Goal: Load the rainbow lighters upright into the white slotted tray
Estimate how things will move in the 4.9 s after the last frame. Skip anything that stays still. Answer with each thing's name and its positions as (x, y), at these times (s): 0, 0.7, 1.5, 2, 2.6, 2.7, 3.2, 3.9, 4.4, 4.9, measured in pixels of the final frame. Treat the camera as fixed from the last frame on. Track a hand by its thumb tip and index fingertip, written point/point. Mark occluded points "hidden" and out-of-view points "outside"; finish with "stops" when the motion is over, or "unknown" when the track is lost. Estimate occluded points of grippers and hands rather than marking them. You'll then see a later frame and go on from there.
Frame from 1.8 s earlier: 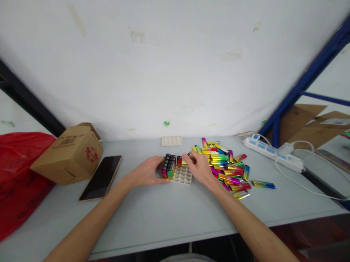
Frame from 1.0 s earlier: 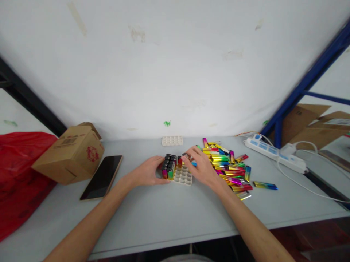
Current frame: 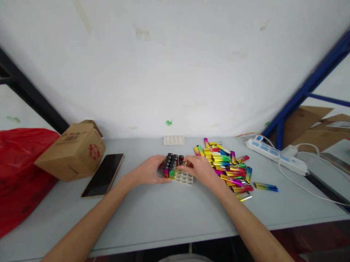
blue-gold lighter: hidden (190, 163) (198, 147) (196, 152) (196, 157) (195, 157) (195, 158) (188, 159) (182, 164) (180, 163)
right hand: (175, 167)/(183, 167) (190, 163)/(190, 163) (194, 145)/(195, 144) (189, 146)/(192, 156) (187, 154)/(192, 163) (187, 154)/(192, 163) (185, 155)/(191, 165) (182, 157)/(186, 164) (178, 165)/(181, 166) (196, 152)/(195, 150)

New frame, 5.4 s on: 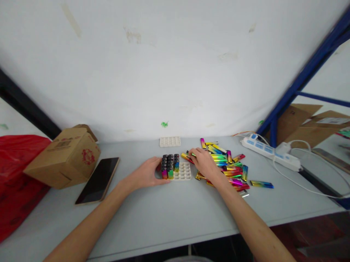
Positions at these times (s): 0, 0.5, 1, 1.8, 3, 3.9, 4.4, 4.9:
green-gold lighter: (192, 154) (190, 150) (189, 159) (190, 161) (177, 169) stops
right hand: (191, 156)/(188, 155) (185, 150)/(184, 150) (185, 151)/(191, 165) (186, 152)/(190, 167) (173, 170)/(175, 167) (189, 160)/(188, 157) (185, 151)/(185, 150) (179, 153)/(188, 162)

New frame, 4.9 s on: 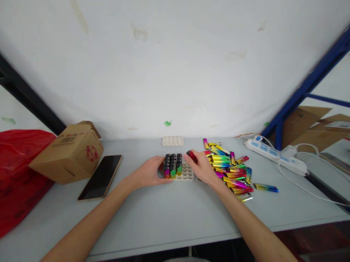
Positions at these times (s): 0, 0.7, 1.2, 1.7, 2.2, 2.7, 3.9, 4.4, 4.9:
red-gold lighter: (192, 156) (194, 158) (194, 159) (186, 168) (181, 171) (178, 171) stops
purple-gold lighter: (206, 144) (206, 144) (206, 144) (206, 144) (206, 144) (206, 144) (200, 143) (199, 152) (200, 153)
right hand: (182, 153)/(190, 162) (184, 154)/(194, 164) (185, 157)/(192, 164) (181, 162)/(187, 169) (177, 173)/(184, 177) (194, 150)/(195, 158) (193, 140)/(195, 148) (190, 148)/(199, 159) (189, 148)/(200, 160)

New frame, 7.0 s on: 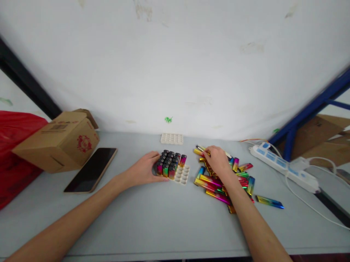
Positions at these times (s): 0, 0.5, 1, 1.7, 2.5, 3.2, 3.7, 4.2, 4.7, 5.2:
silver-gold lighter: (202, 151) (203, 146) (201, 150) (198, 157) (192, 158) (182, 165) stops
green-gold lighter: hidden hidden hidden hidden hidden hidden hidden hidden (216, 156) (204, 151)
right hand: (204, 152)/(204, 154) (203, 149)/(200, 148) unknown

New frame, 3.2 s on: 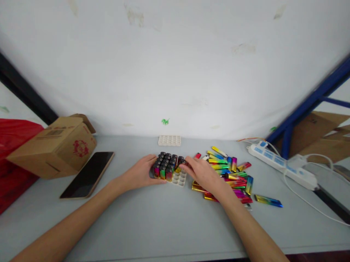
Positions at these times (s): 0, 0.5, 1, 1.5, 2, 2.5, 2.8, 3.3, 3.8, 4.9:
green-gold lighter: hidden hidden hidden (214, 156) (201, 152) (198, 155) (198, 154) (199, 158) (198, 159) (183, 168)
right hand: (180, 166)/(184, 168) (177, 168)/(182, 168) (212, 155)/(208, 152) (214, 158)/(211, 156) (197, 151)/(195, 147) (195, 147)/(192, 156) (190, 149)/(195, 162) (191, 154)/(197, 165) (189, 157)/(194, 166) (179, 169)/(186, 173)

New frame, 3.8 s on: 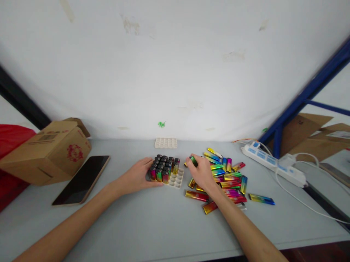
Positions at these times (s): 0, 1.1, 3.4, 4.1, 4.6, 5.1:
green-gold lighter: (194, 161) (179, 170) (177, 164) stops
left hand: (163, 185)/(163, 168) (163, 185)/(162, 169) (165, 180)/(160, 167) (166, 177)/(160, 165) (167, 177)/(161, 165) unknown
right hand: (185, 159)/(191, 168) (175, 172)/(183, 175) (199, 144)/(194, 150) (190, 149)/(191, 161) (184, 157)/(194, 168) (183, 157)/(193, 168)

